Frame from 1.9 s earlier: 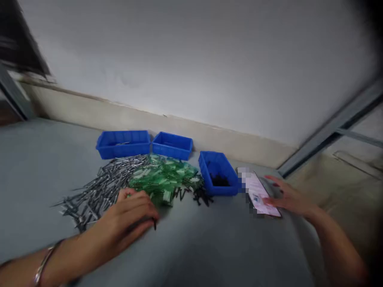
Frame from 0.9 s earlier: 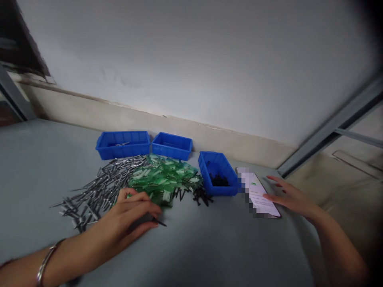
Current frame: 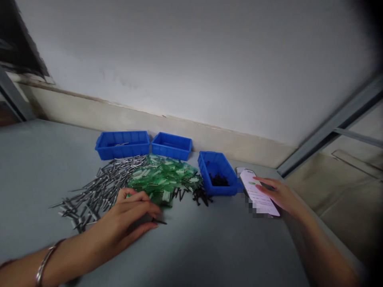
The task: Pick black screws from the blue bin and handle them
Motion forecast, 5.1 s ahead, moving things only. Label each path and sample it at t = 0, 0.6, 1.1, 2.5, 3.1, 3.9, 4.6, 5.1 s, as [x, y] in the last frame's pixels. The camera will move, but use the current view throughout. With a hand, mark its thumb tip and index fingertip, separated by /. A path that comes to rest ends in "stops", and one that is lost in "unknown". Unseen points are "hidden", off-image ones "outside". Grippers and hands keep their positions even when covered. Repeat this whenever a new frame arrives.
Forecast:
right hand: [257, 185]/[252, 180] [265, 188]/[262, 176] [265, 198]/[262, 179] [262, 193]/[259, 177] [262, 193]/[260, 178] [263, 199]/[260, 178] [269, 186]/[261, 182] [268, 189]/[258, 189]

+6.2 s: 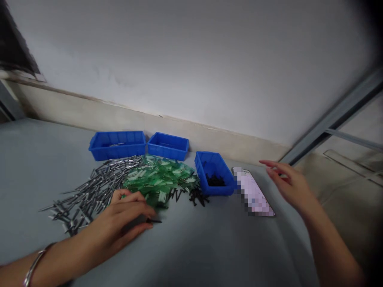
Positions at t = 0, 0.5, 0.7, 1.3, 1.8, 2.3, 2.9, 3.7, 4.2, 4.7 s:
black screw: [154, 221] [155, 231] [155, 236] [156, 236] [158, 232] [158, 234] stops
left hand: [149, 223]/[156, 219] [150, 228]/[153, 226] [151, 233]/[151, 231] [143, 234]/[156, 228] [143, 234]/[155, 231] [143, 233]/[156, 228] [142, 233]/[156, 231] stops
right hand: [263, 169]/[256, 166] [160, 243]/[163, 236] [158, 245]/[159, 242] [164, 242]/[164, 241] [164, 244]/[164, 233] [167, 239]/[165, 240] [165, 240]/[166, 237] [166, 239]/[166, 240] [162, 244]/[164, 236] [166, 240]/[167, 240]

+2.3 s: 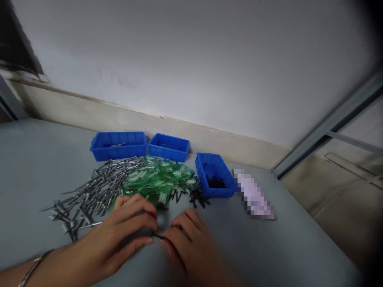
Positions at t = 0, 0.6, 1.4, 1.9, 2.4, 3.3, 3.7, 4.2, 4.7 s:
left hand: [143, 234]/[157, 230] [143, 235]/[156, 233] [143, 237]/[156, 232] [143, 235]/[156, 233] [144, 237]/[156, 234] [145, 239]/[156, 231] [144, 238]/[155, 237] [144, 236]/[152, 236] [146, 238]/[155, 231]

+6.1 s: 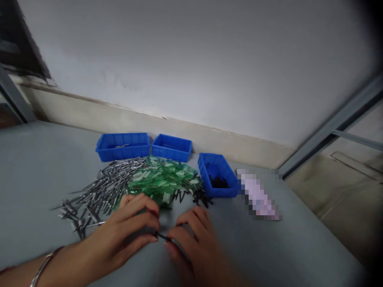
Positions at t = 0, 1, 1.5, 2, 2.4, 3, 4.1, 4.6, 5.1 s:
left hand: [151, 231]/[156, 233] [149, 235]/[160, 235] [149, 234]/[159, 234] [148, 237]/[160, 232] [150, 235]/[160, 235] [149, 233]/[160, 232] [148, 227]/[160, 222] [148, 225]/[162, 220] [148, 227]/[161, 223]
right hand: [170, 242]/[170, 240] [172, 240]/[173, 241] [174, 238]/[171, 240] [173, 239]/[171, 240] [174, 239]/[172, 241] [172, 238]/[170, 234] [263, 173]/[261, 171] [258, 176]/[253, 166] [246, 178]/[243, 165]

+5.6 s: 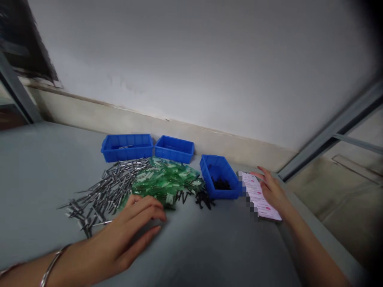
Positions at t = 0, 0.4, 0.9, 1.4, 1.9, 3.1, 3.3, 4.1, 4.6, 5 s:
left hand: [153, 228]/[166, 222] [152, 228]/[167, 223] [150, 227]/[167, 223] [149, 227]/[166, 223] [150, 226]/[165, 225] [153, 222]/[166, 222] [152, 217]/[165, 220] stops
right hand: [260, 182]/[257, 167] [267, 180]/[268, 173] [268, 181]/[270, 176] [271, 181]/[274, 176] [273, 181]/[275, 177] [225, 192]/[218, 188] [190, 217]/[182, 205] [199, 213]/[189, 212] [203, 212]/[190, 211] [204, 210]/[193, 210]

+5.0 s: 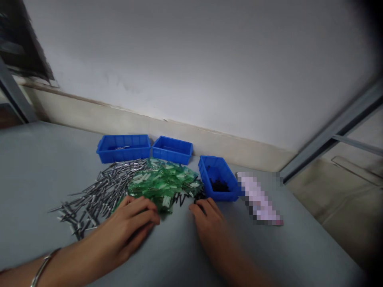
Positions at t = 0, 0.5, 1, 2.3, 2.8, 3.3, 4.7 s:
black screw: hidden hidden [192, 212] [163, 250] [164, 251] [164, 247] [164, 252]
left hand: [149, 222]/[161, 225] [148, 221]/[161, 225] [150, 226]/[162, 229] [151, 253]/[163, 254] [150, 251]/[161, 259] [149, 249]/[163, 251] [153, 251]/[160, 262]
right hand: [201, 213]/[191, 213] [202, 213]/[188, 212] [201, 214]/[190, 210] [164, 260]/[169, 253] [164, 262]/[168, 250] [167, 255]/[169, 251] [164, 264]/[167, 253]

